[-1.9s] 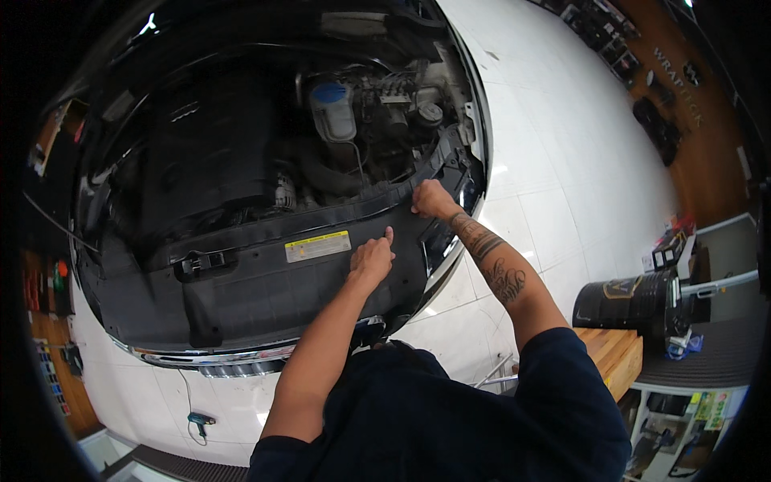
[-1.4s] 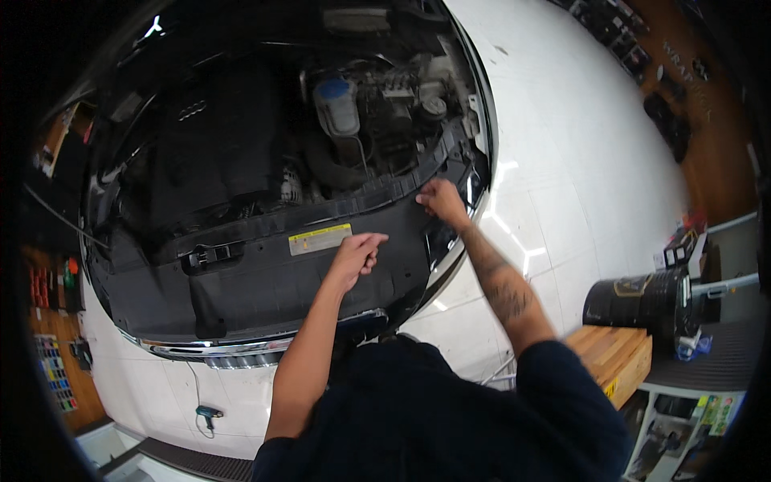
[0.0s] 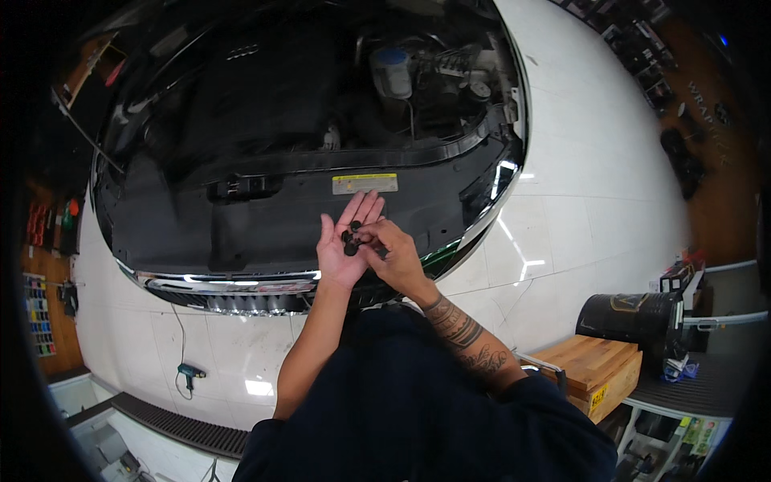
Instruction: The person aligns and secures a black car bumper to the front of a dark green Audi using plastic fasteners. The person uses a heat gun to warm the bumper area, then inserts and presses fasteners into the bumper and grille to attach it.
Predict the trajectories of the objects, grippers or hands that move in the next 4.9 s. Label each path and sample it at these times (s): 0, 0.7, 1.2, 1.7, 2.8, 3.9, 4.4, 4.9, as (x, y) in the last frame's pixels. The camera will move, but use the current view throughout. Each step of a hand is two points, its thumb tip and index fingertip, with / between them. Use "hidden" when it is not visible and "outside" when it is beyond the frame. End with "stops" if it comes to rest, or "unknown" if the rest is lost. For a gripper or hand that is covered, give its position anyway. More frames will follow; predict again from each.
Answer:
handful of black plastic fasteners: (351, 242) (325, 284) (296, 319) (247, 307) (267, 331) (272, 359) stops
black plastic push fastener: (364, 239) (450, 218) (313, 182) (318, 180) (305, 181) hidden (307, 173) hidden
left hand: (322, 211)/(362, 191) (327, 268)/(338, 263) (297, 305)/(306, 297) (238, 291)/(249, 276) (253, 319)/(261, 300) (255, 349)/(259, 330) (263, 345)/(268, 326) (260, 350)/(265, 332)
right hand: (365, 249)/(363, 233) (449, 217)/(447, 215) (312, 177)/(312, 178) (316, 175)/(319, 180) (307, 183)/(306, 180) (300, 168)/(303, 160) (305, 175)/(307, 168) (307, 186)/(306, 182)

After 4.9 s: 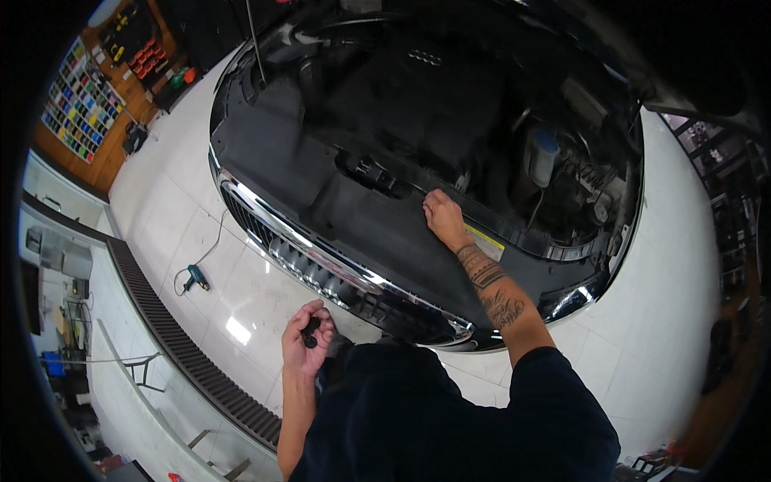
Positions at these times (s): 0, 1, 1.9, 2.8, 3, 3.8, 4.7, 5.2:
handful of black plastic fasteners: (310, 333) (231, 289) (251, 303) hidden hidden hidden hidden hidden
black plastic push fastener: hidden hidden (438, 207) (403, 196) (378, 207) (417, 255) (405, 225) (438, 211)
left hand: (303, 315)/(318, 303) (229, 272)/(243, 266) (248, 285)/(262, 280) (316, 243)/(325, 239) (371, 217)/(369, 200) (410, 262)/(405, 257) (403, 229)/(402, 232) (373, 206)/(379, 200)
right hand: (425, 208)/(427, 204) (435, 209)/(438, 203) (440, 210)/(442, 206) (416, 196)/(408, 190) (397, 207)/(392, 199) (423, 257)/(417, 255) (412, 233)/(411, 230) (439, 217)/(445, 213)

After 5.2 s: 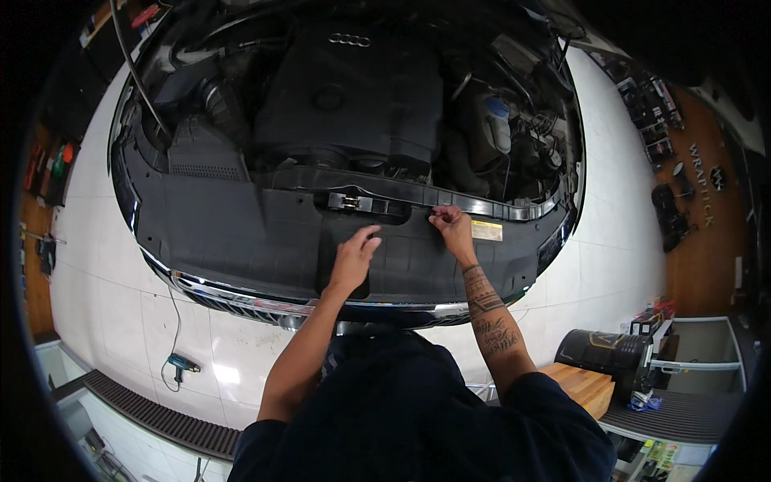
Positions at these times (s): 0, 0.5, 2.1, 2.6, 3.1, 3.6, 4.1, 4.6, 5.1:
handful of black plastic fasteners: hidden hidden (332, 266) (346, 283) (305, 305) (296, 282) (342, 280) (334, 299) (303, 288)
black plastic fastener pin: hidden hidden (342, 263) (433, 225) (423, 214) stops
black plastic push fastener: hidden hidden hidden hidden hidden hidden (337, 286) (370, 298) (341, 287)
left hand: (378, 240)/(377, 229) (289, 248)/(289, 238) (298, 238)/(338, 215) (316, 261)/(348, 244) (275, 287)/(300, 266) (266, 260)/(296, 241) (306, 261)/(345, 233) (302, 287)/(334, 256) (267, 273)/(306, 241)
right hand: (432, 218)/(434, 211) (433, 221)/(434, 212) (345, 273)/(340, 259) (427, 227)/(430, 224) (424, 218)/(427, 216) (427, 223)/(428, 217) (352, 303)/(347, 290) (373, 299)/(369, 295) (348, 289)/(338, 278)

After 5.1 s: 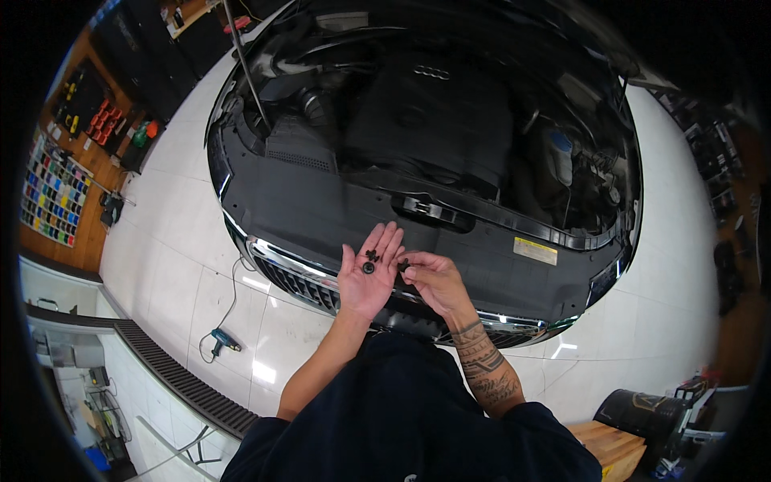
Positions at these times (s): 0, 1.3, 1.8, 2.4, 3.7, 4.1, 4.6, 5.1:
handful of black plastic fasteners: (370, 263) (327, 223) hidden hidden hidden hidden hidden hidden
black plastic push fastener: (404, 266) (348, 225) (352, 234) (341, 237) (349, 241) (344, 243) (337, 267) (352, 262)
left hand: (342, 242)/(381, 224) (316, 202)/(343, 189) (336, 221)/(351, 222) (334, 233)/(342, 237) (338, 238)/(342, 239) (335, 235)/(335, 250) (331, 261)/(339, 271) (335, 273)/(334, 282)
right hand: (409, 269)/(403, 258) (347, 231)/(348, 220) (353, 240)/(353, 227) (340, 246)/(342, 229) (348, 252)/(350, 232) (343, 255)/(341, 234) (338, 278)/(334, 257) (339, 283)/(337, 267)

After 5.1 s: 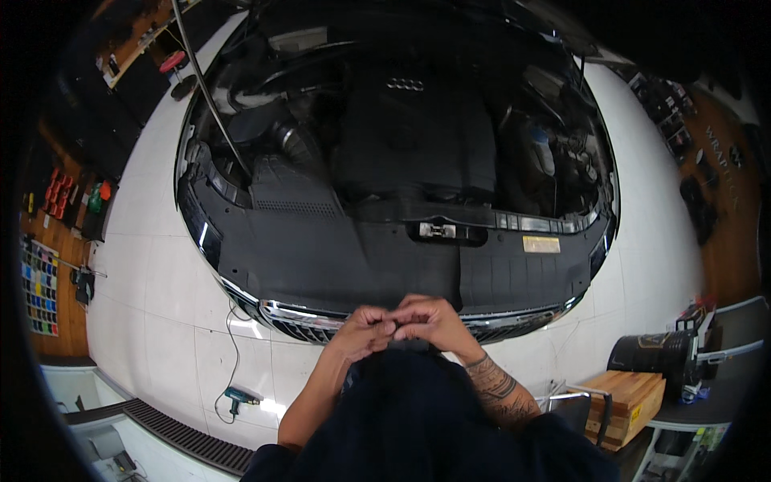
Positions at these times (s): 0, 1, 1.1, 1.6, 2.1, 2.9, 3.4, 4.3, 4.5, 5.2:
black plastic push fastener: (398, 307) (404, 289) (406, 296) hidden hidden (420, 259) (461, 314) (403, 233) stops
left hand: (389, 325)/(389, 334) (399, 288)/(396, 291) (399, 293)/(397, 295) (353, 254)/(356, 248) (352, 252)/(354, 249) (288, 259)/(299, 261) (298, 290)/(305, 296) (358, 273)/(368, 250) stops
right hand: (398, 334)/(390, 320) (407, 287)/(404, 286) (408, 292)/(405, 291) (409, 265)/(408, 266) (374, 278)/(378, 275) (421, 255)/(421, 255) (462, 308)/(463, 309) (400, 234)/(400, 235) (405, 235)/(404, 234) (403, 233)/(411, 236)

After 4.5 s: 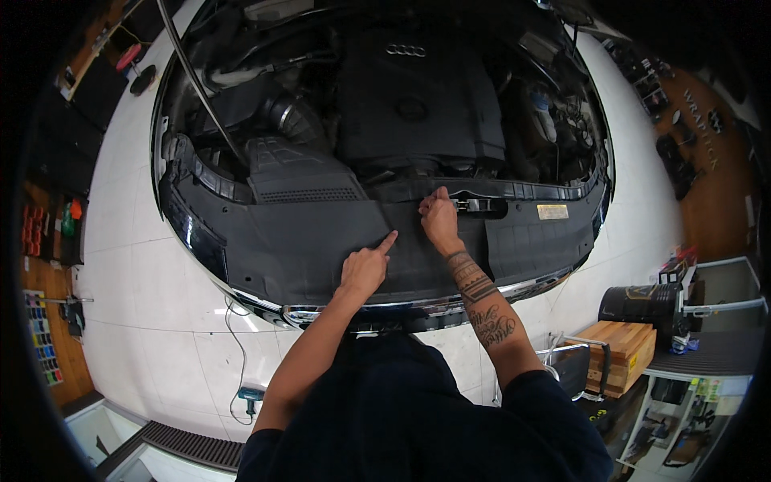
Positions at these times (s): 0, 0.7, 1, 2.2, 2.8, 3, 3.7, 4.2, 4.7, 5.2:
black plastic push fastener: hidden hidden hidden (388, 274) (297, 267) (264, 251) (237, 206) (240, 200) stops
left hand: (386, 258)/(394, 231) (386, 258)/(393, 232) (388, 257)/(394, 232) (354, 266)/(394, 250) (295, 265)/(298, 265) (263, 251)/(265, 249) (235, 222)/(231, 206) (227, 221)/(228, 211) (228, 219)/(228, 210) (228, 202)/(234, 186)
right hand: (425, 210)/(424, 210) (422, 209)/(430, 211) (421, 209)/(435, 210) (391, 279)/(391, 266) (297, 270)/(300, 260) (264, 252)/(267, 246) (241, 208)/(239, 203) stops

